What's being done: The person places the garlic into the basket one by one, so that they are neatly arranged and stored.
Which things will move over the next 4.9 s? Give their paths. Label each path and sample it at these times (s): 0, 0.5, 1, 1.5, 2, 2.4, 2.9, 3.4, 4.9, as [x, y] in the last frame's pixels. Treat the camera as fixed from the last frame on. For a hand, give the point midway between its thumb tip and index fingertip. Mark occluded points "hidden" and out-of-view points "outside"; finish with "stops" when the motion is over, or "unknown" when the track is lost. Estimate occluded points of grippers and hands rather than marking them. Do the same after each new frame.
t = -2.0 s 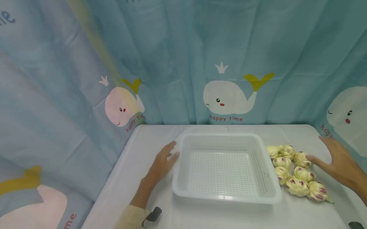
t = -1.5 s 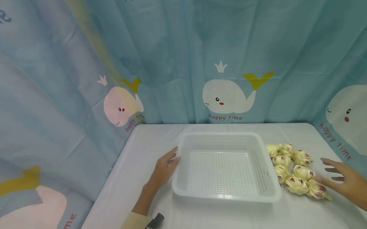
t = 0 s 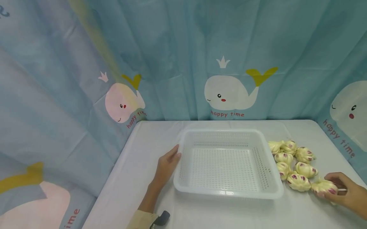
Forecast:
white garlic bulb with purple marks: [326, 188] [329, 183] [325, 176] [312, 169] [305, 161] [292, 154] [278, 146] [263, 139] [236, 128]
right hand: [321, 185] [324, 179] [317, 171] [309, 168] [302, 161] [291, 153] [279, 148] [264, 140] [236, 128]

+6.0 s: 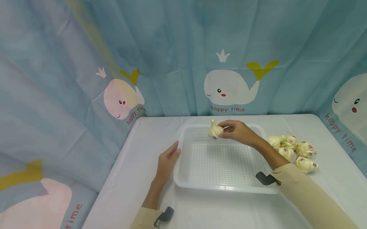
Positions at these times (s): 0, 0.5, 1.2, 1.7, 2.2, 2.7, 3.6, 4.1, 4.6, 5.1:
white garlic bulb with purple marks: [216, 131] [209, 136] [203, 140] [202, 142] [199, 143] [198, 143] stops
right hand: [216, 132] [208, 137] [202, 141] [200, 143] [199, 145] [198, 144] [200, 140] [203, 135] [211, 130] [227, 128]

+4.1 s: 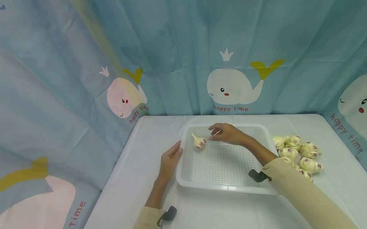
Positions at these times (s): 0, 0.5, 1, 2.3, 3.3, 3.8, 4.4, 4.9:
right hand: [206, 135] [214, 130] [231, 128] [280, 141] [309, 152] [316, 154] [321, 159] [319, 162]

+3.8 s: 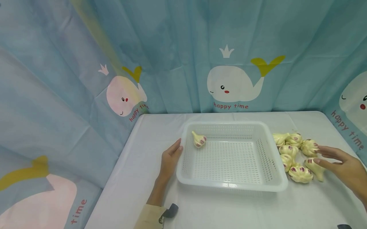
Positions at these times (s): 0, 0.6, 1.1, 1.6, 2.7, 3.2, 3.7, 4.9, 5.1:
white garlic bulb with purple marks: [315, 165] [317, 165] [317, 165] [317, 165] [323, 157] [316, 150] [313, 146] [292, 135] [290, 133]
right hand: [317, 151] [322, 156] [319, 160] [318, 160] [321, 152] [319, 146] [314, 144] [293, 134] [290, 132]

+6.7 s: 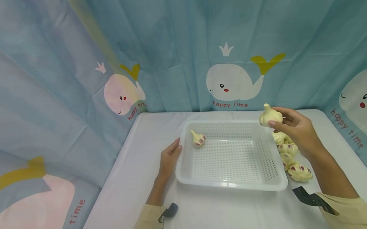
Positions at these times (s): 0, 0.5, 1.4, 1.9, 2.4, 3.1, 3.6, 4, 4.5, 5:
white garlic bulb with purple marks: [271, 117] [262, 114] [239, 118] [230, 121] [222, 125] [217, 133] [214, 137] [214, 139] stops
right hand: [269, 117] [260, 113] [237, 117] [227, 120] [219, 125] [214, 134] [212, 139] stops

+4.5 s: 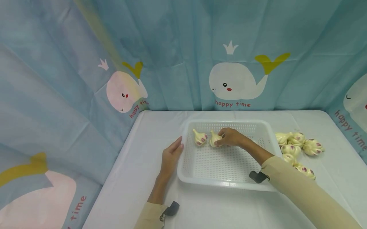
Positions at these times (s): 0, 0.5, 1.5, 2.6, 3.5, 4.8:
right hand: [214, 142] [214, 141] [220, 130] [258, 128] [288, 142] [308, 164]

